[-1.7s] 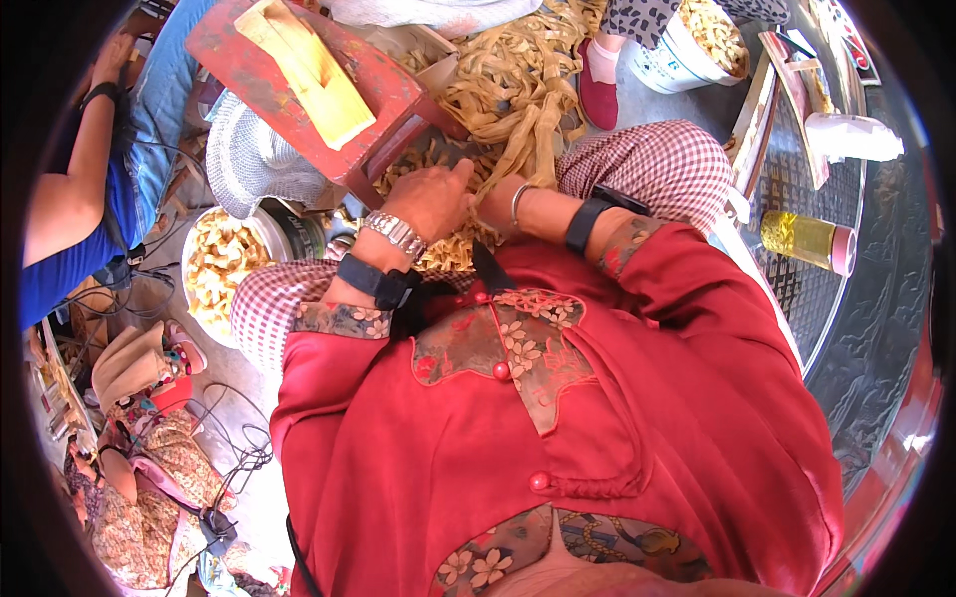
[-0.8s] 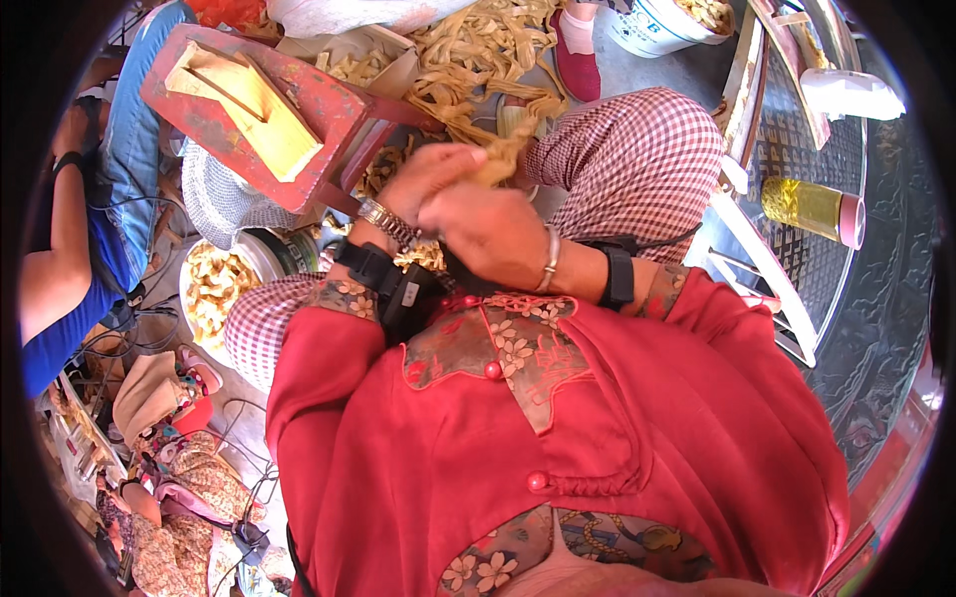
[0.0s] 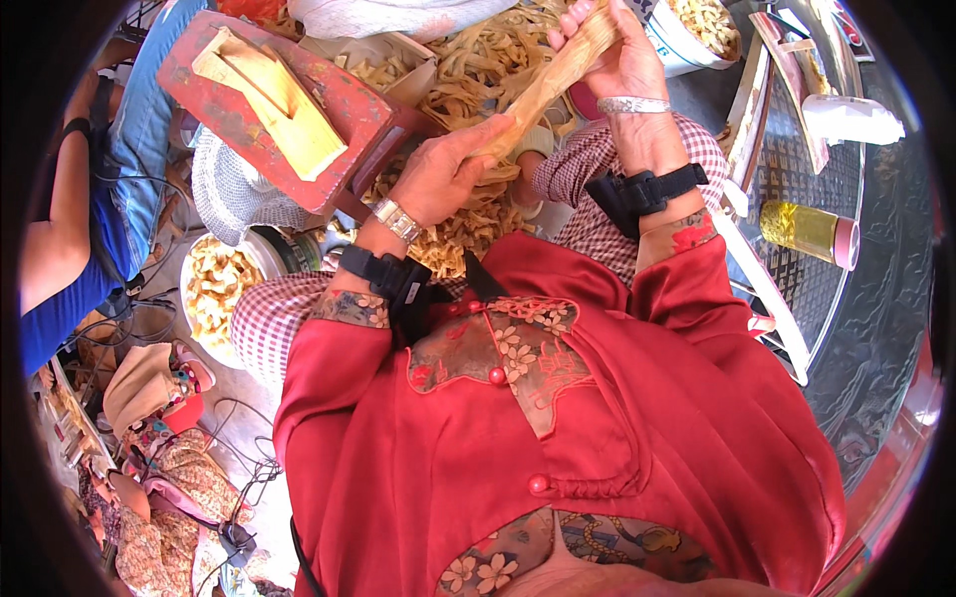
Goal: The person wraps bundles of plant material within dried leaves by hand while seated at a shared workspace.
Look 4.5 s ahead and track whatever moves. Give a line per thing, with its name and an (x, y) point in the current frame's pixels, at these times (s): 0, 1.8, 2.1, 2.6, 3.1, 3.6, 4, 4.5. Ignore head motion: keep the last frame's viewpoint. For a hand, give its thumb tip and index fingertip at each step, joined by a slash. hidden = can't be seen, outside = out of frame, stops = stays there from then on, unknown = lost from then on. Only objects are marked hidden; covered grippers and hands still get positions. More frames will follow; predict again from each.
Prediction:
long tan dried strip: (550, 84) (460, 162) (460, 161) (460, 163) (464, 157) stops
left hand: (484, 160)/(506, 119) (497, 238)/(488, 221) (494, 237)/(489, 215) (489, 237)/(485, 211) stops
right hand: (624, 5)/(602, 5) (509, 132)/(504, 141) (518, 118)/(521, 131) (511, 130)/(513, 136) (511, 121)/(515, 126) (507, 122)/(502, 126) stops

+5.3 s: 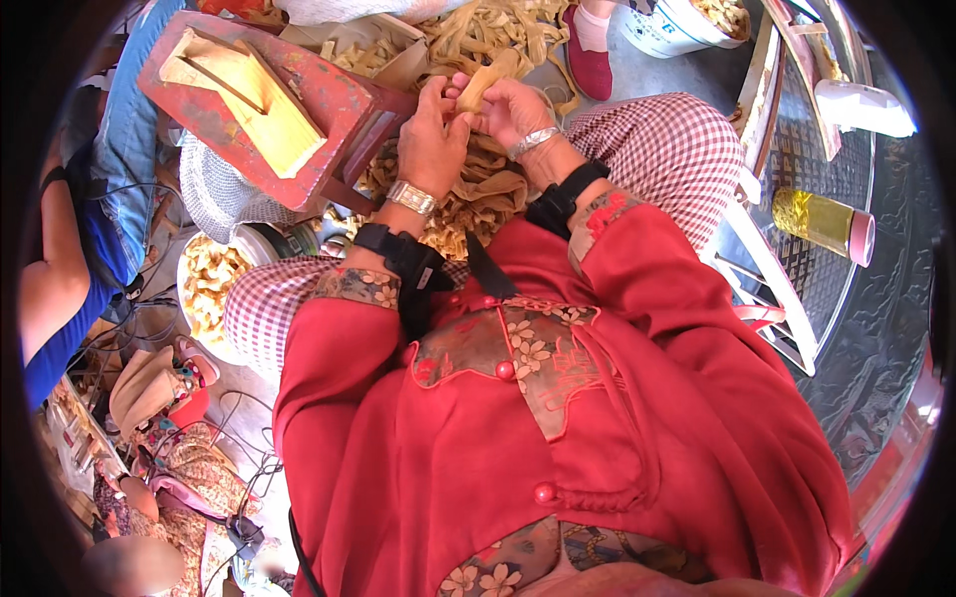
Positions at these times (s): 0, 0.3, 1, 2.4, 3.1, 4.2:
long tan dried strip: (481, 85) (464, 94) (460, 125) (455, 140) (458, 134) (471, 95)
left hand: (471, 119)/(453, 86) (454, 109)/(452, 101) (446, 115)/(447, 118) (441, 119)/(452, 122) (433, 117)/(441, 122) (439, 93)/(467, 85)
right hand: (487, 88)/(464, 75) (472, 102)/(459, 89) (465, 109)/(458, 109) (458, 110)/(455, 111) (480, 114)/(481, 119) (471, 96)/(465, 105)

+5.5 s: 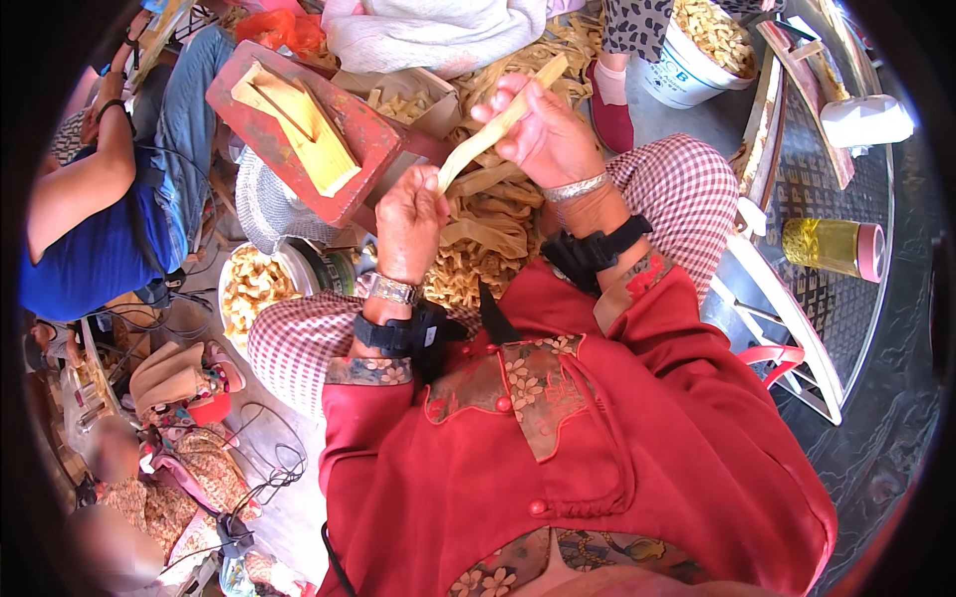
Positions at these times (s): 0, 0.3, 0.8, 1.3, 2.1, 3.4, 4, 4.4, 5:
long tan dried strip: (490, 131) (482, 101) (437, 228) (433, 265) (425, 282) (433, 246) (410, 251) (408, 250) (320, 168)
small knotted tan bundle: hidden hidden hidden hidden hidden (357, 289) (350, 256) (348, 253) (240, 186)
left hand: (431, 175)/(438, 178) (437, 195)/(470, 207) (386, 226)/(399, 221) (413, 253)/(424, 235) (404, 292)/(388, 234) (320, 267)/(382, 256) (388, 243)/(385, 240) (390, 242)/(385, 245) (271, 182)/(267, 183)
right hand: (540, 82)/(503, 86) (486, 120)/(462, 143) (449, 184)/(425, 206) (421, 238)/(421, 264) (421, 246)/(410, 257) (453, 203)/(465, 213) (419, 260)/(424, 260) (408, 262)/(406, 251) (342, 158)/(370, 164)

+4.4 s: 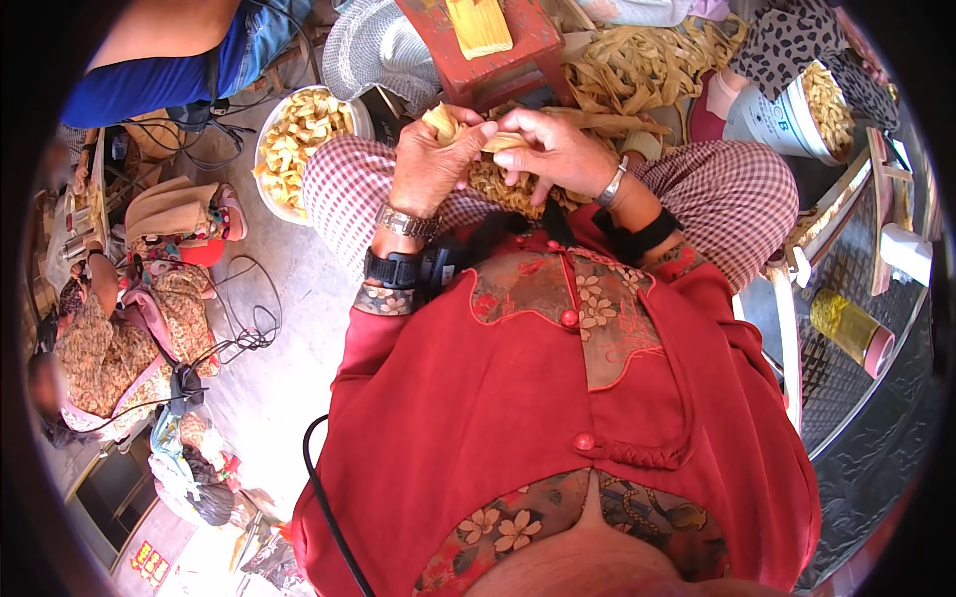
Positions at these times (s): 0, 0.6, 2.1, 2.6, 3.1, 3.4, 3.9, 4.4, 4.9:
long tan dried strip: (502, 142) (469, 25) (471, 155) (464, 164) (491, 169) (508, 183) (508, 141) (487, 155) (476, 27)
small knotted tan bundle: (441, 121) (373, 8) hidden hidden hidden hidden hidden hidden hidden
small knotted tan bundle: hidden hidden hidden hidden hidden hidden (399, 144) (400, 122) (351, 16)
left hand: (490, 127)/(480, 129) (410, 16)/(405, 15) (450, 157)/(459, 113) (446, 141)/(461, 119) (489, 135)/(495, 116) (460, 127)/(512, 139) (363, 115)/(424, 112) (442, 122)/(449, 129) (395, 16)/(397, 18)
right hand: (500, 152)/(496, 143) (501, 26)/(515, 46) (480, 109)/(464, 134) (485, 146)/(474, 157) (497, 136)/(486, 139) (521, 123)/(507, 124) (579, 111)/(580, 141) (522, 154)/(510, 149) (519, 31)/(526, 55)

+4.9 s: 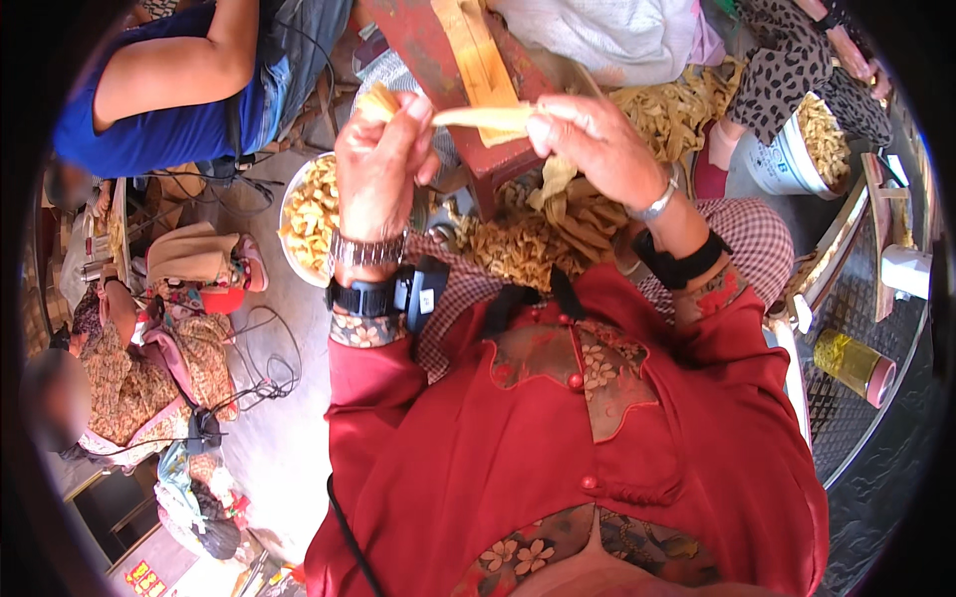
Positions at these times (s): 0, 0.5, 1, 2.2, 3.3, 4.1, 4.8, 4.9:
long tan dried strip: (496, 118) (542, 86) (464, 253) (498, 274) (503, 249) (486, 138) (483, 160) (420, 243)
small knotted tan bundle: (379, 103) (432, 114) hidden hidden hidden hidden hidden hidden
small knotted tan bundle: hidden hidden hidden hidden (455, 243) (382, 116) hidden hidden
left hand: (421, 106)/(422, 107) (462, 116)/(457, 128) (452, 205)/(486, 214) (518, 264)/(501, 204) (447, 212)/(495, 221) (421, 120)/(428, 120) (483, 206)/(474, 213) (490, 235)/(483, 242)
right hand: (536, 124)/(541, 143) (560, 100)/(554, 117) (449, 372)/(439, 355) (502, 239)/(498, 233) (521, 253)/(510, 259) (530, 139)/(541, 160) (511, 171)/(509, 175) (471, 254)/(475, 244)

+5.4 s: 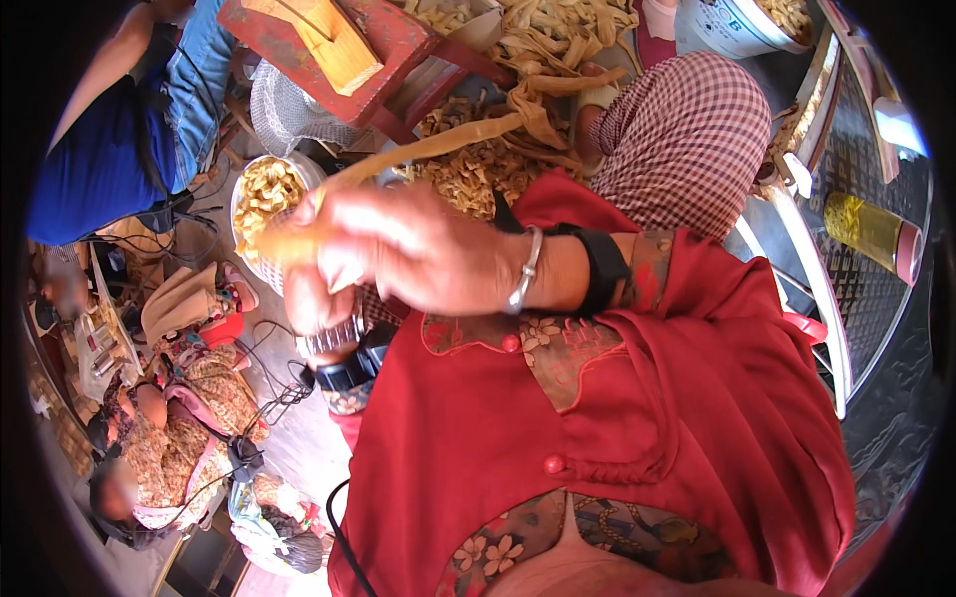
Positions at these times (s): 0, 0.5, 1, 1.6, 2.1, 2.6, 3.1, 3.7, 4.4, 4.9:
long tan dried strip: (373, 167) (400, 243) (408, 193) (426, 196) (452, 161) (416, 172) (352, 109) (396, 2) (410, 154) (371, 190)
small knotted tan bundle: hidden hidden hidden hidden (369, 192) (349, 192) (247, 147) (275, 52) hidden hidden
left hand: (327, 202)/(344, 189) (355, 236)/(348, 219) (408, 203)/(390, 148) (410, 162)/(408, 130) (359, 168)/(426, 153) (385, 161)/(407, 160) (276, 138)/(289, 134) (303, 50)/(313, 54) (371, 170)/(411, 168) (363, 217)/(366, 205)
right hand: (330, 264)/(337, 255) (366, 218)/(381, 218) (401, 150)/(406, 171) (407, 142)/(409, 152) (466, 94)/(465, 138) (429, 167)/(442, 171) (390, 89)/(419, 102) (413, 3)/(433, 13) (364, 395)/(369, 365) (370, 178)/(386, 178)

